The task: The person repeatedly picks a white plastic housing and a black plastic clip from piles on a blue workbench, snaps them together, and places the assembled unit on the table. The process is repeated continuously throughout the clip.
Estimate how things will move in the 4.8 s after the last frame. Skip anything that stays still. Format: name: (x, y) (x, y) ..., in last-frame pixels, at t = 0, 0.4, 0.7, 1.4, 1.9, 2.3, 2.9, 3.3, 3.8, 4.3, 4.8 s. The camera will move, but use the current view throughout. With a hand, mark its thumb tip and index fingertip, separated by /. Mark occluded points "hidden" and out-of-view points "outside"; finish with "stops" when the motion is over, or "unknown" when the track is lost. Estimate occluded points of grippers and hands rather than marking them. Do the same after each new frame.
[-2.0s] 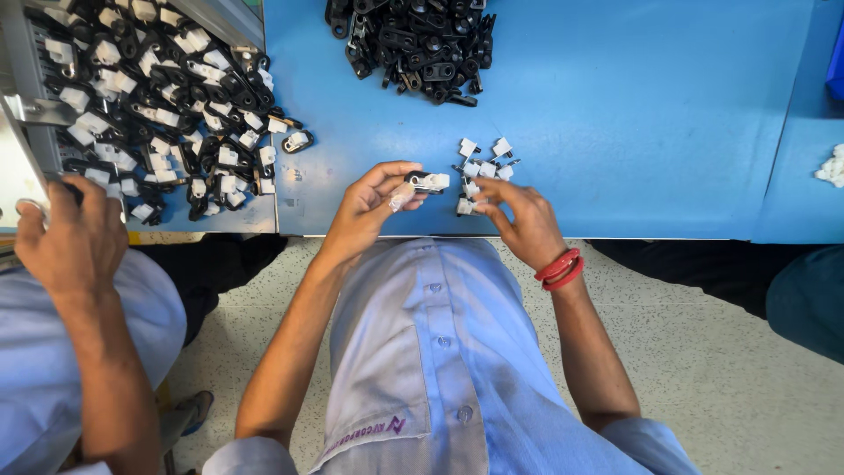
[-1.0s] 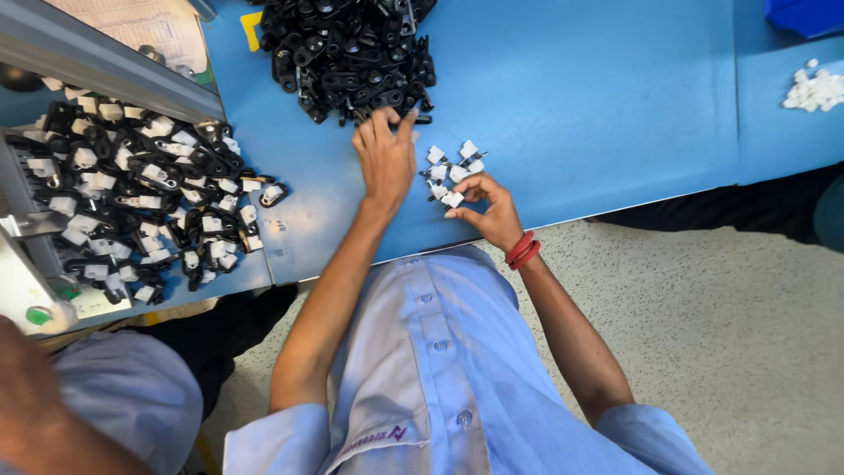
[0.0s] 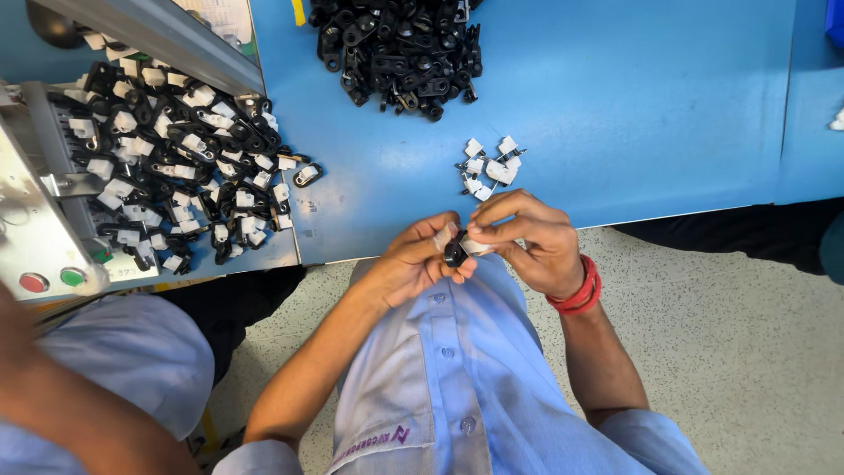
black plastic clip: (454, 253) (447, 214) (455, 229) (470, 214) (462, 213) (449, 239) (463, 219) (461, 210) hidden hidden hidden
white plastic housing: (476, 245) (461, 214) (469, 229) (482, 225) (489, 227) (456, 260) (469, 237) (469, 228) hidden hidden hidden
left hand: (447, 232)/(457, 235) (437, 234)/(434, 220) (441, 234)/(450, 215) (448, 228)/(460, 218) (434, 224)/(446, 220) (428, 228)/(438, 221) (442, 226)/(451, 203) (433, 221)/(442, 193) (177, 173)/(147, 151) (388, 107)/(370, 80) (378, 186)/(379, 164)
right hand: (479, 243)/(476, 233) (454, 226)/(461, 196) (463, 245)/(477, 213) (464, 231)/(492, 209) (462, 231)/(490, 213) (440, 280)/(461, 245) (449, 261)/(474, 223) (448, 243)/(469, 208) (492, 189)/(492, 171) (485, 216)/(484, 200) (477, 210)/(484, 191)

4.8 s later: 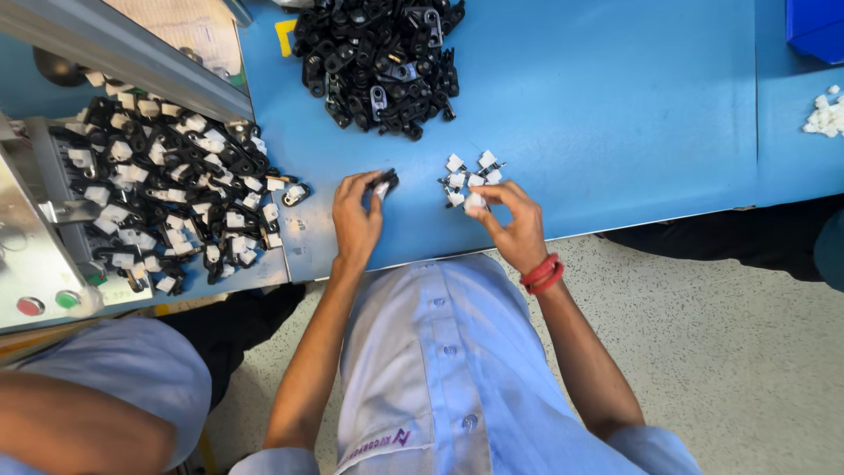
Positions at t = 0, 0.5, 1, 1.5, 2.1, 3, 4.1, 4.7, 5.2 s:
black plastic clip: (384, 182) (330, 172) (353, 163) (399, 193) (408, 240) (422, 211) (409, 224) (422, 218) (409, 201)
white plastic housing: (475, 203) (377, 150) (396, 172) (403, 188) (413, 228) (434, 205) (409, 238) (419, 239) (410, 200)
black plastic clip: (392, 178) (384, 204) (384, 204) hidden hidden hidden hidden hidden hidden
bunch of black plastic clips: hidden (384, 128) (387, 173) (352, 151) stops
left hand: (374, 192)/(374, 169) (332, 177)/(322, 153) (346, 160)/(357, 150) (396, 205)/(395, 183) (412, 227)/(413, 223) (416, 215)/(423, 205) (403, 211)/(411, 210) (426, 236)/(430, 200) (395, 205)/(400, 182)
right hand: (470, 211)/(476, 192) (379, 157)/(378, 143) (395, 173)/(396, 164) (410, 201)/(410, 179) (441, 228)/(423, 212) (437, 219)/(460, 201) (409, 264)/(424, 230) (423, 263)/(444, 219) (439, 205)/(442, 169)

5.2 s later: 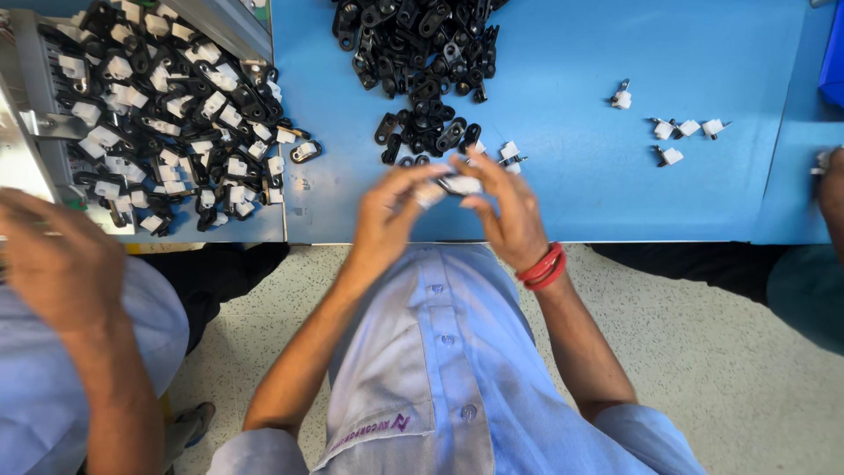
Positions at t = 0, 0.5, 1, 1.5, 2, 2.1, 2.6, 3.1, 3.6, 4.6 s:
black plastic clip: (451, 185) (340, 146) (225, 106) stops
white plastic housing: (466, 185) (223, 106) stops
black plastic clip: hidden (398, 127) (385, 144) (435, 184) (442, 218) (445, 224) (463, 263) (474, 234) (461, 205) (471, 200)
white plastic housing: hidden (478, 182) (451, 197) (452, 191) (462, 215) (467, 230) (474, 249) (477, 219) (474, 205) (486, 200)
left hand: (423, 186)/(433, 163) (267, 140)/(249, 102) (382, 154)/(378, 124) (427, 195)/(427, 175) (429, 208)/(446, 222) (433, 213)/(448, 232) (452, 245)/(451, 239) (449, 235)/(445, 223) (446, 222)/(445, 210) (439, 220)/(449, 207)
right hand: (469, 194)/(480, 157) (483, 197)/(471, 186) (447, 210)/(447, 194) (446, 197)/(448, 177) (463, 225)/(467, 204) (466, 245)/(469, 216) (478, 268)/(474, 233) (470, 231)/(476, 203) (476, 217)/(479, 190) (462, 224)/(505, 193)

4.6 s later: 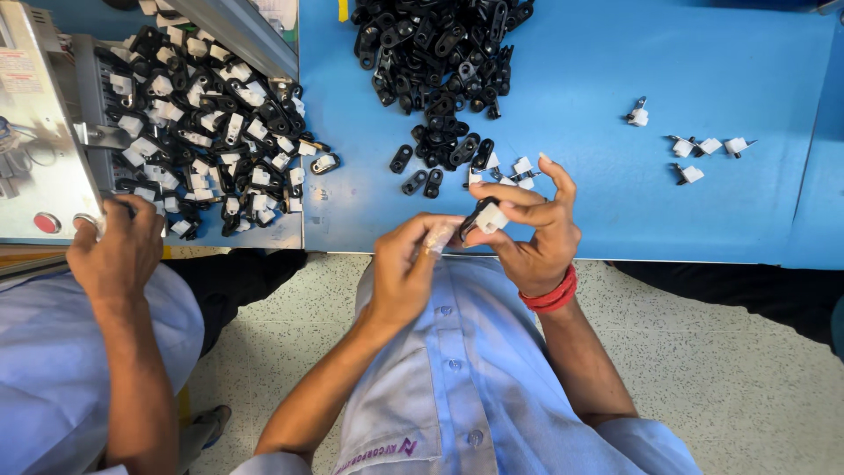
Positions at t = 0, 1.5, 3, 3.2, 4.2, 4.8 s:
black plastic clip: (476, 219) (481, 242) hidden hidden hidden hidden
white plastic housing: (491, 219) (489, 259) hidden hidden hidden hidden
bunch of white plastic housings: (702, 153) (702, 153) (702, 153) (718, 154) (575, 159) (532, 164)
black plastic clip: (401, 158) (401, 158) (401, 158) (401, 158) (441, 167) (420, 190)
white plastic housing: hidden hidden hidden hidden (502, 180) (478, 182)
left hand: (446, 238)/(455, 226) (452, 222)/(464, 224) (275, 139)/(267, 115) (290, 147)/(278, 108) (421, 191)/(415, 168) (415, 199)/(409, 177)
right hand: (466, 242)/(508, 213) (469, 288)/(494, 246) (743, 169)/(785, 167) (726, 138)/(756, 123) (483, 188)/(533, 142) (465, 185)/(491, 151)

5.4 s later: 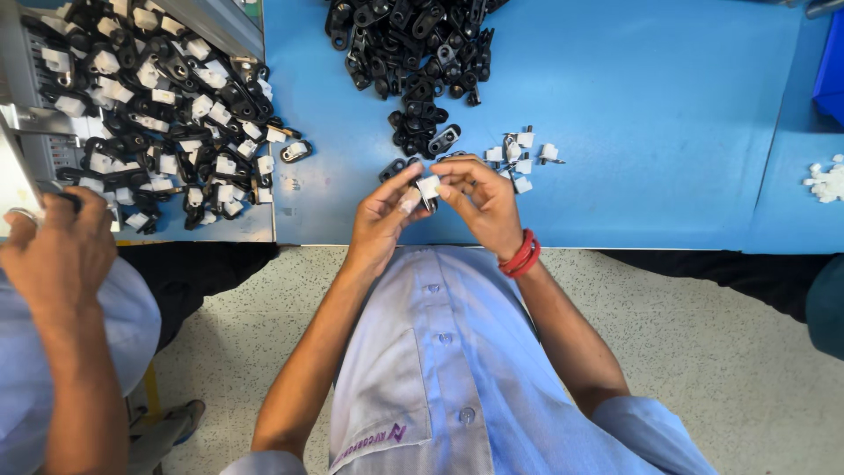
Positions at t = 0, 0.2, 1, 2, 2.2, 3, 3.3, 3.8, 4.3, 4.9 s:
black plastic clip: (426, 197) (413, 175) (435, 190) (447, 201) (451, 206) (450, 223) (459, 212) (443, 199) hidden hidden
white plastic housing: (429, 187) (426, 177) (452, 189) (465, 207) (478, 208) (458, 242) (466, 229) (460, 199) hidden hidden
black plastic clip: (392, 170) (392, 170) (392, 170) (392, 170) (392, 170) (392, 170) (392, 170) (392, 170) (392, 170) (419, 177)
white plastic housing: hidden hidden hidden (486, 161) (486, 161) (486, 161) (486, 161) (486, 161) (478, 166) (466, 171)
left hand: (415, 196)/(417, 167) (414, 193)/(402, 166) (436, 204)/(433, 187) (437, 200)/(446, 200) (426, 198)/(444, 204) (442, 215)/(444, 210) (446, 232)/(453, 200) (436, 202)/(446, 177) (233, 122)/(188, 73) (418, 200)/(415, 166)
right hand: (440, 191)/(435, 166) (438, 193)/(437, 166) (453, 197)/(458, 172) (458, 205)/(471, 194) (458, 206)/(483, 196) (439, 266)/(468, 224) (444, 257)/(477, 212) (450, 204)/(456, 185) (461, 182)/(470, 160) (444, 184)/(449, 172)

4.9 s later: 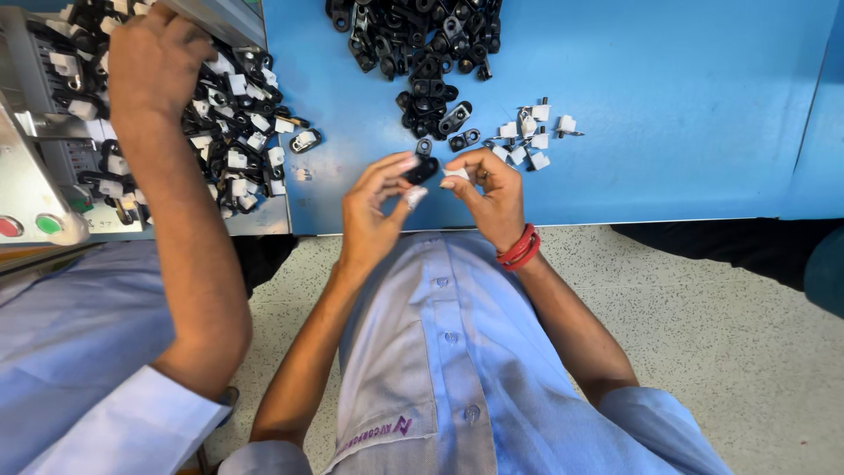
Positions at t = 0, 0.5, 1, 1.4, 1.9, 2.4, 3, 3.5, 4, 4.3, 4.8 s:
black plastic clip: (421, 170) (438, 199) (444, 215) (458, 183) (483, 202) (468, 179) (443, 209) (458, 205) (444, 185) (383, 178) hidden
white plastic housing: (455, 175) (470, 183) (454, 202) (473, 184) (485, 214) (480, 198) (457, 235) (465, 229) (461, 189) (398, 179) hidden
left hand: (418, 195)/(413, 161) (422, 185)/(432, 187) (435, 207)/(427, 198) (442, 198)/(427, 176) (453, 209)/(460, 207) (443, 190)/(451, 187) (447, 208)/(449, 201) (452, 223)/(463, 194) (432, 201)/(436, 160) (377, 173)/(393, 157) (204, 133)/(138, 92)
right hand: (444, 178)/(449, 165) (458, 190)/(453, 171) (463, 207)/(445, 182) (468, 194)/(473, 163) (451, 240)/(490, 208) (472, 201)/(483, 188) (444, 259)/(469, 217) (447, 253)/(481, 213) (451, 205)/(458, 171) (483, 183)/(488, 129) (502, 173)/(515, 150)

